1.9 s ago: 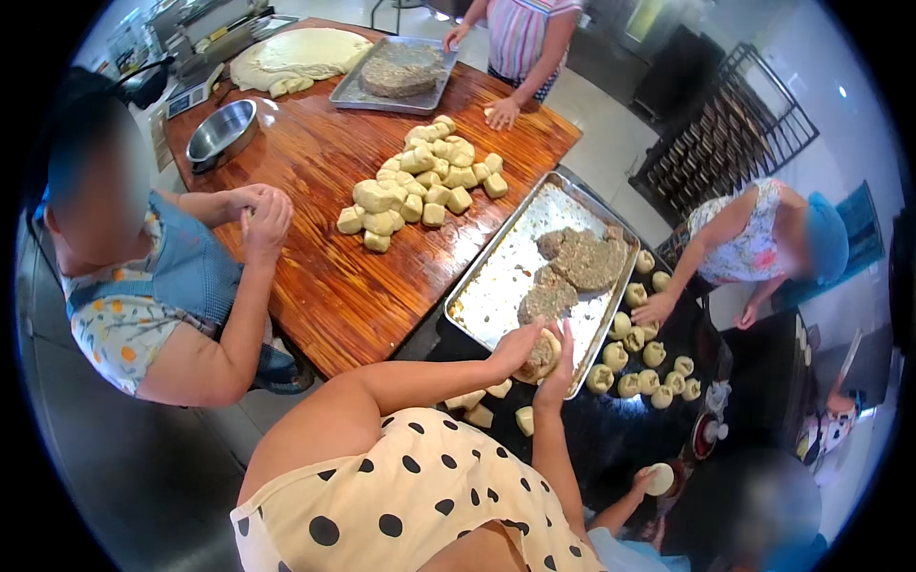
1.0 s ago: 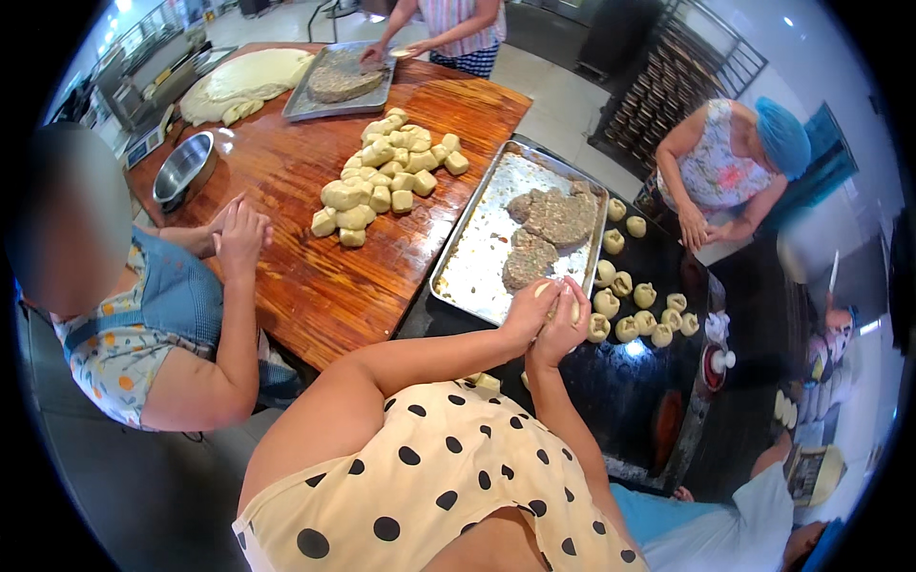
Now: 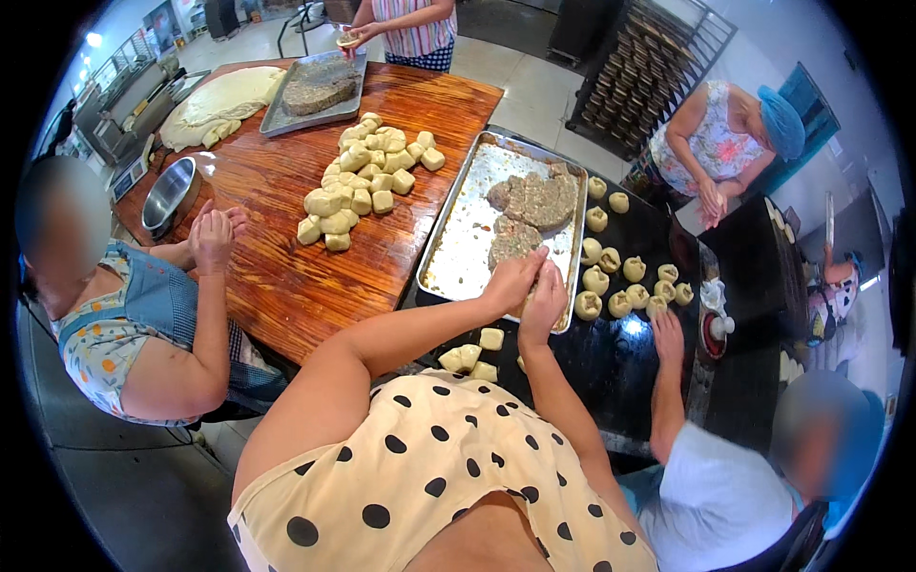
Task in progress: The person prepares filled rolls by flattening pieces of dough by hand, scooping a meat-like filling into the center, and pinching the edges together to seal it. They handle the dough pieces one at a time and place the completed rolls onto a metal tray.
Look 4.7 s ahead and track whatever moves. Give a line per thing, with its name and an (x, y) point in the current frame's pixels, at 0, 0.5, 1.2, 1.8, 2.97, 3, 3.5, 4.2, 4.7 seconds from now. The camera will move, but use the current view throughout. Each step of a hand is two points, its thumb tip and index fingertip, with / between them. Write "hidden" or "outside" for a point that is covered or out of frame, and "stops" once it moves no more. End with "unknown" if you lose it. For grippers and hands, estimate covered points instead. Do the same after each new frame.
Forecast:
filled dough roll: (531, 290) (530, 281) (549, 285) hidden (537, 295) (535, 298) (547, 301) (566, 329) (578, 343)
left hand: (544, 254)/(539, 276) (532, 256)/(540, 261) (548, 256)/(557, 262) (589, 260)/(576, 277) (538, 268)/(551, 277) (537, 272)/(550, 281) (554, 298)/(559, 293) (570, 300)/(577, 303) (580, 276)/(609, 295)
right hand: (549, 263)/(532, 263) (545, 262)/(544, 255) (561, 267)/(556, 259) (586, 276)/(578, 261) (560, 278)/(557, 266) (549, 277)/(555, 265) (529, 309)/(561, 276) (575, 305)/(576, 296) (575, 328)/(587, 325)

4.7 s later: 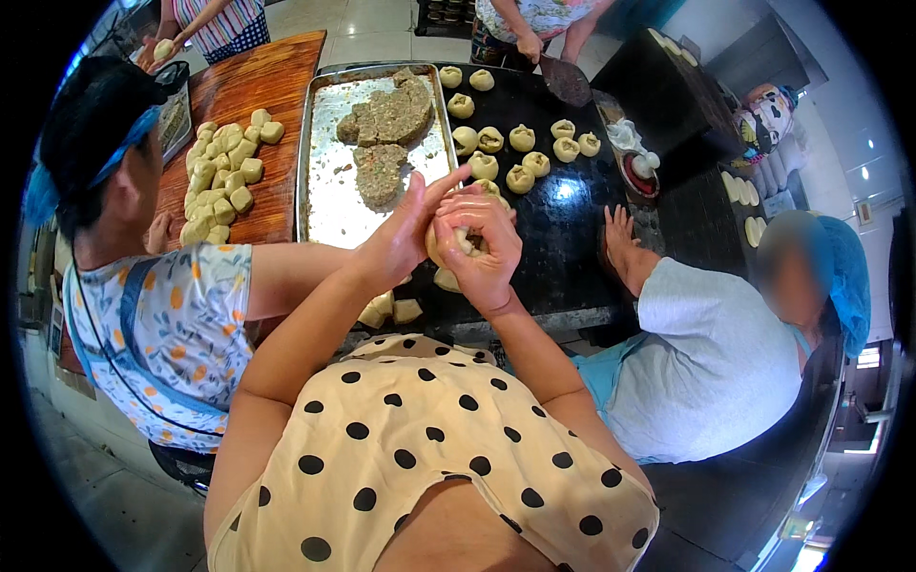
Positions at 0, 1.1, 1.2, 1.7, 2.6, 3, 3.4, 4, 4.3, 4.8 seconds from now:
filled dough roll: (451, 242) (448, 231) (433, 236) (436, 245) (438, 231) (447, 249) (436, 240) (465, 253) (507, 223) (577, 191)
left hand: (413, 170)/(471, 174) (431, 189)/(457, 193) (421, 197)/(441, 198) (434, 189)/(462, 200) (432, 196)/(453, 198) (452, 201)/(472, 220) (432, 206)/(453, 212) (461, 217)/(479, 224) (478, 212)/(478, 227) (421, 333)/(422, 294)
right hand: (439, 227)/(449, 218) (441, 218)/(453, 198) (426, 220)/(429, 199) (427, 222)/(429, 203) (450, 213)/(452, 180) (426, 240)/(438, 199) (449, 222)/(442, 206) (476, 227)/(468, 227) (538, 200)/(511, 203) (522, 234)/(524, 226)

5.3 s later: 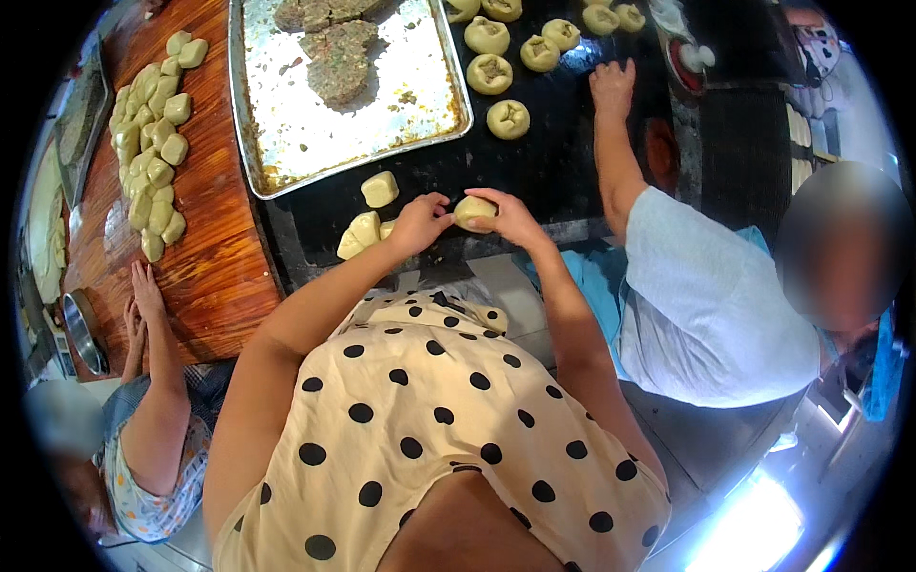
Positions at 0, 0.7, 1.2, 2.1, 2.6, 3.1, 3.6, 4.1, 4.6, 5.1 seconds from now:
dough piece for a roll: (475, 213) (476, 202) (471, 205) (476, 208) (471, 198) (475, 199) (476, 195) (457, 213) (330, 213) (311, 219)
portion of meat filling: hidden hidden hidden hidden hidden hidden hidden hidden (350, 93) (318, 111)
left hand: (451, 219)/(443, 203) (463, 208)/(465, 203) (449, 216)/(449, 211) (427, 249)/(432, 243) (418, 235)/(424, 231) (419, 243)/(425, 233) (407, 234)/(414, 229) (402, 183)/(415, 182) (296, 196)/(328, 185) (282, 210)/(306, 195)
right hand: (472, 223)/(471, 193) (498, 165)/(531, 164) (483, 167)/(523, 158) (467, 164)/(504, 148) (501, 163)/(539, 160) (479, 141)/(521, 140) (494, 177)/(522, 168) (460, 220)/(471, 211) (357, 82)/(390, 60) (327, 119)/(349, 89)

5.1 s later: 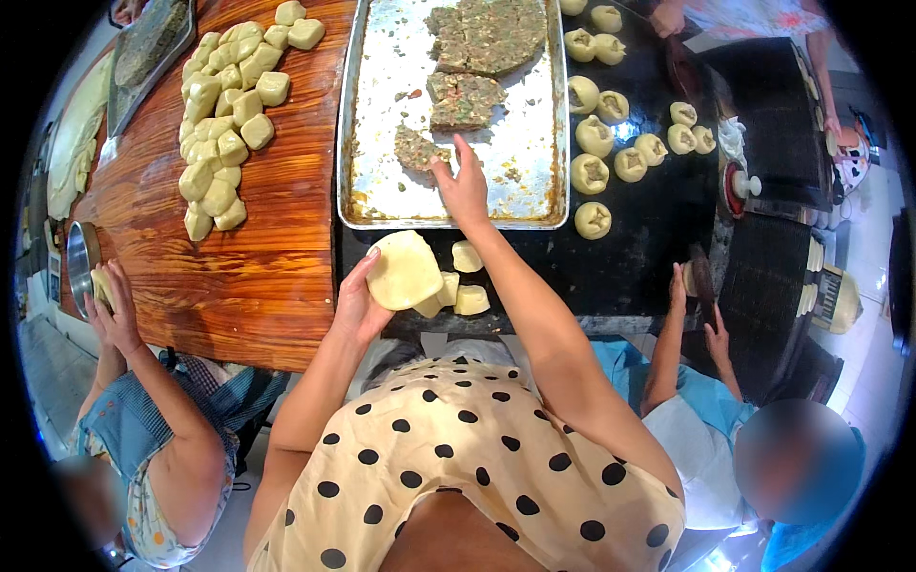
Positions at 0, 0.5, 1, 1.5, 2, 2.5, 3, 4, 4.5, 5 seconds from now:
dough piece for a roll: (404, 270) (386, 266) (418, 235) (500, 244) (524, 259) (524, 260) (517, 244) (527, 236) (525, 253) (547, 256)
portion of meat filling: (421, 152) (416, 183) (418, 225) (506, 239) (529, 266) (526, 266) (513, 245) (529, 235) (525, 249) (550, 255)
left hand: (376, 252)/(398, 240) (365, 251)/(382, 239) (389, 204)/(415, 193) (489, 211)/(500, 202) (536, 246)/(523, 212) (544, 237)/(539, 214) (514, 196)/(521, 204) (529, 186)/(536, 194) (513, 195)/(539, 202) (543, 229)/(557, 217)
right hand: (430, 165)/(457, 139) (411, 199)/(430, 159) (417, 255)/(431, 197) (549, 216)/(515, 197) (568, 232)/(542, 205) (563, 230)/(537, 201) (541, 217)/(527, 192) (562, 224)/(544, 203) (561, 253)/(568, 201) (597, 252)/(566, 224)

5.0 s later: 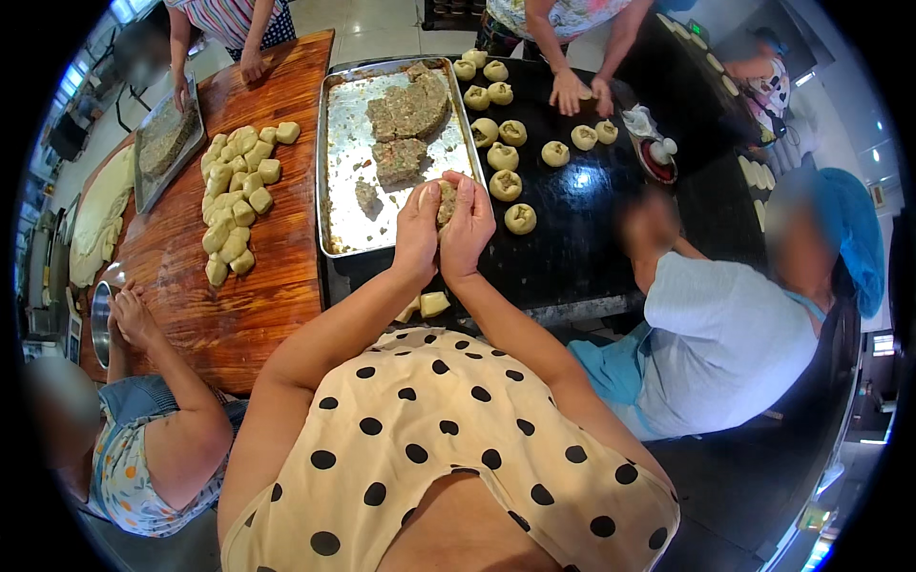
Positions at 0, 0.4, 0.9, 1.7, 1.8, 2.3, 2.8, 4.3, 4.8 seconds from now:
dough piece for a roll: (444, 204) (444, 208) (459, 219) (474, 248) (474, 246) (489, 254) (500, 248) (481, 230) (503, 224)
portion of meat filling: (445, 203) (444, 205) (462, 219) (476, 245) (477, 241) (492, 255) (504, 252) hidden (509, 222)
left hand: (431, 184)/(448, 183) (435, 176)/(452, 175) (465, 213)/(473, 194) (478, 242)/(486, 217) (480, 241)/(488, 218) (501, 242)/(499, 211) (505, 222)/(513, 220) (460, 184)/(499, 188) (486, 184)/(521, 194)
right hand: (468, 183)/(448, 180) (415, 234)/(466, 164) (432, 243)/(478, 168) (449, 265)/(472, 196) (454, 270)/(469, 199) (466, 265)/(485, 209) (475, 247)/(499, 208) (456, 230)/(473, 207) (490, 216)/(506, 201)

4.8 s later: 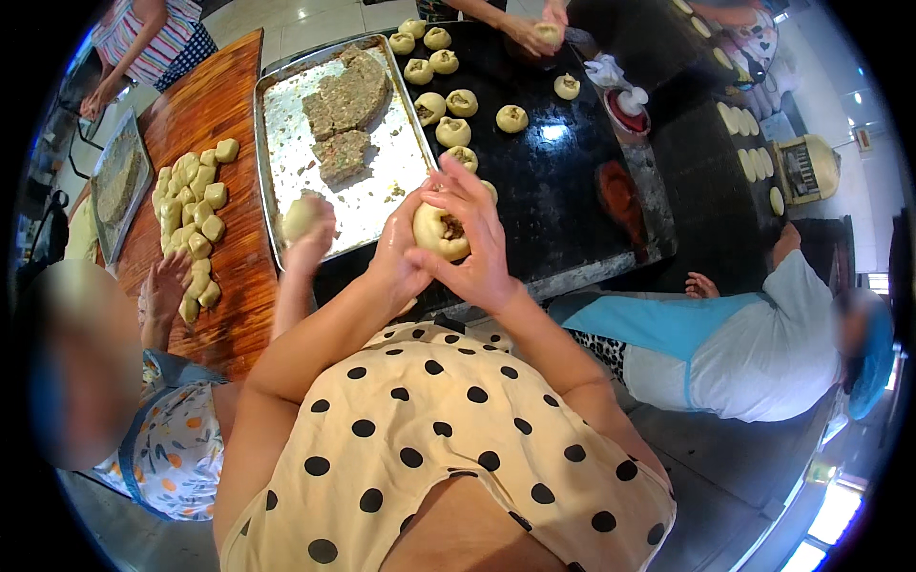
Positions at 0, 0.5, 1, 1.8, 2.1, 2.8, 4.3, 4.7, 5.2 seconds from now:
dough piece for a roll: (444, 229) (459, 221) (452, 222) (443, 222) (436, 240) (438, 251) (522, 169) (537, 127) (537, 127)
left hand: (422, 182)/(465, 184) (441, 176)/(475, 179) (426, 177)/(471, 179) (416, 169)/(453, 175) (434, 191)/(455, 197) (430, 195)/(467, 204) (448, 232)/(455, 238) (379, 290)/(378, 284) (402, 316)/(413, 298)
right hand: (423, 229)/(438, 210) (445, 202)/(456, 183) (444, 198)/(445, 189) (441, 207)/(435, 195) (406, 242)/(419, 187) (411, 242)/(408, 209) (549, 142)/(529, 147) (514, 189)/(523, 173) (459, 256)/(464, 225)

